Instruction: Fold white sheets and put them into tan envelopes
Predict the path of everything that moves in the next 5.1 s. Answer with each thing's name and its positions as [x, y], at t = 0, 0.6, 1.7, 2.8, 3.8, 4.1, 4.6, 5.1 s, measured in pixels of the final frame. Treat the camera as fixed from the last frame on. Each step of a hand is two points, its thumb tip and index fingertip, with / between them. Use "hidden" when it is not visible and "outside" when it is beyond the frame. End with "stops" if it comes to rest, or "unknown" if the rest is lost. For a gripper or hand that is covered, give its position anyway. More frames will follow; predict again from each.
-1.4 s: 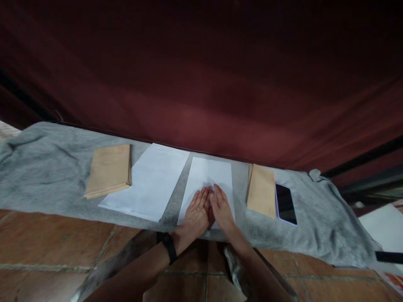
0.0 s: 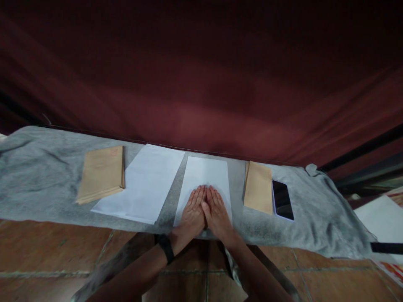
left hand: [202, 207]/[206, 190] [195, 197]/[190, 183] [201, 170]/[198, 160] [203, 177]/[203, 167] [199, 181]/[195, 170] [201, 202]/[206, 187] [196, 206]/[193, 188] [202, 218]/[207, 203]
right hand: [205, 205]/[208, 189] [218, 199]/[225, 187] [213, 170]/[218, 163] [206, 170]/[208, 164] [216, 179]/[220, 170] [203, 199]/[206, 186] [218, 204]/[223, 189] [207, 216]/[207, 200]

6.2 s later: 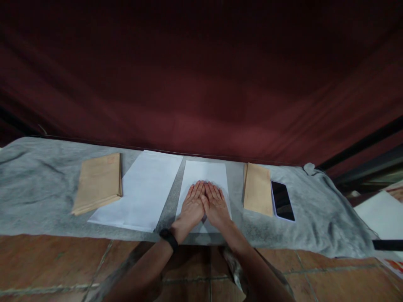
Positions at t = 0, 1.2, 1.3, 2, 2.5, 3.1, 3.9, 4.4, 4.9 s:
left hand: [202, 199]/[205, 186] [198, 179]/[194, 169] [196, 178]/[192, 169] [200, 182]/[198, 172] [195, 187]/[193, 176] [199, 203]/[203, 189] [201, 212]/[203, 197] [190, 200]/[188, 187] [182, 189]/[181, 184]
right hand: [204, 197]/[205, 186] [208, 174]/[211, 166] [210, 174]/[214, 166] [217, 180]/[220, 172] [218, 187]/[221, 178] [209, 200]/[209, 187] [208, 209]/[209, 195] [225, 198]/[227, 188] unknown

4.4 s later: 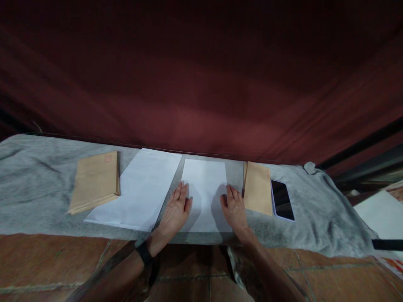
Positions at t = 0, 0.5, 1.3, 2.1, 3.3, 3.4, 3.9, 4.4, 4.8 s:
white paper sheet: [204, 192] [204, 193] [208, 191] [205, 172] [205, 199] stops
left hand: [189, 199]/[186, 186] [181, 188]/[180, 183] [189, 185]/[187, 185] [182, 193]/[181, 192] [183, 208]/[179, 192] [181, 201]/[179, 190] [201, 201]/[204, 187] [195, 198]/[191, 184] [194, 198]/[190, 184]

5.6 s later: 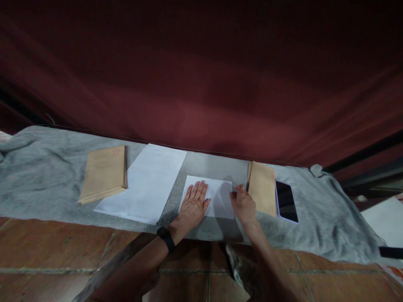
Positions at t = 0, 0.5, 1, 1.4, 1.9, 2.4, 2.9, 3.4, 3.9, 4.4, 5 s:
left hand: [208, 200]/[207, 187] [203, 198]/[210, 185] [202, 192]/[201, 180] [208, 205]/[209, 191] [216, 239]/[216, 212] [211, 254]/[216, 223] [206, 204]/[207, 188] [209, 195]/[211, 185] [205, 193]/[207, 182] [198, 193]/[195, 180] [203, 198]/[202, 184]
right hand: [232, 193]/[234, 189] [205, 196]/[208, 184] [213, 193]/[218, 182] [217, 193]/[217, 182] [208, 196]/[206, 184] [208, 192]/[208, 180] [203, 204]/[200, 189] [194, 224]/[196, 205] [203, 224]/[197, 213] [221, 201]/[227, 187] [211, 196]/[215, 183]

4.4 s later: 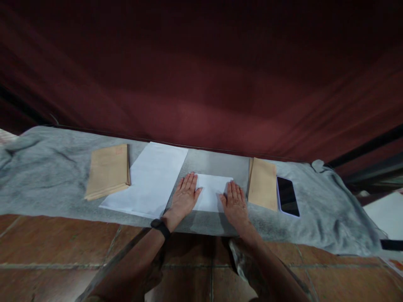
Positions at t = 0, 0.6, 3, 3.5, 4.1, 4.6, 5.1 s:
left hand: [200, 189]/[196, 177] [205, 194]/[204, 181] [191, 193]/[190, 176] [194, 188]/[197, 175] [215, 212]/[211, 191] [213, 212]/[212, 193] [202, 198]/[204, 183]
right hand: [223, 197]/[228, 183] [213, 192]/[217, 180] [235, 194]/[235, 186] [210, 191]/[209, 181] [216, 182]/[213, 177] [214, 184]/[212, 178] [207, 194]/[210, 181]

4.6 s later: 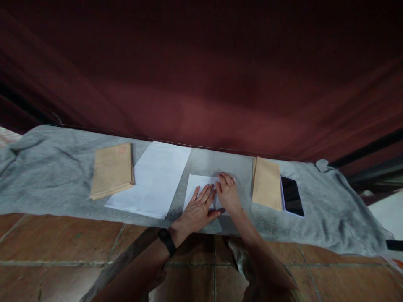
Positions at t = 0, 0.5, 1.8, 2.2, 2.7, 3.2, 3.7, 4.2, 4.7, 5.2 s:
left hand: [217, 212]/[216, 192] [206, 198]/[208, 182] [208, 195]/[213, 181] [209, 193]/[211, 181] [204, 191]/[203, 178] [199, 192]/[195, 178] [206, 206]/[212, 189] [200, 198]/[197, 181] [208, 196]/[211, 182] [207, 191]/[205, 178]
right hand: [218, 184]/[216, 177] [210, 194]/[213, 181] [210, 191]/[212, 180] [212, 191]/[213, 180] [219, 192]/[223, 180] [225, 197]/[233, 184] [209, 206]/[211, 190] [218, 202]/[226, 187] [210, 192]/[212, 181] [213, 191]/[218, 179]

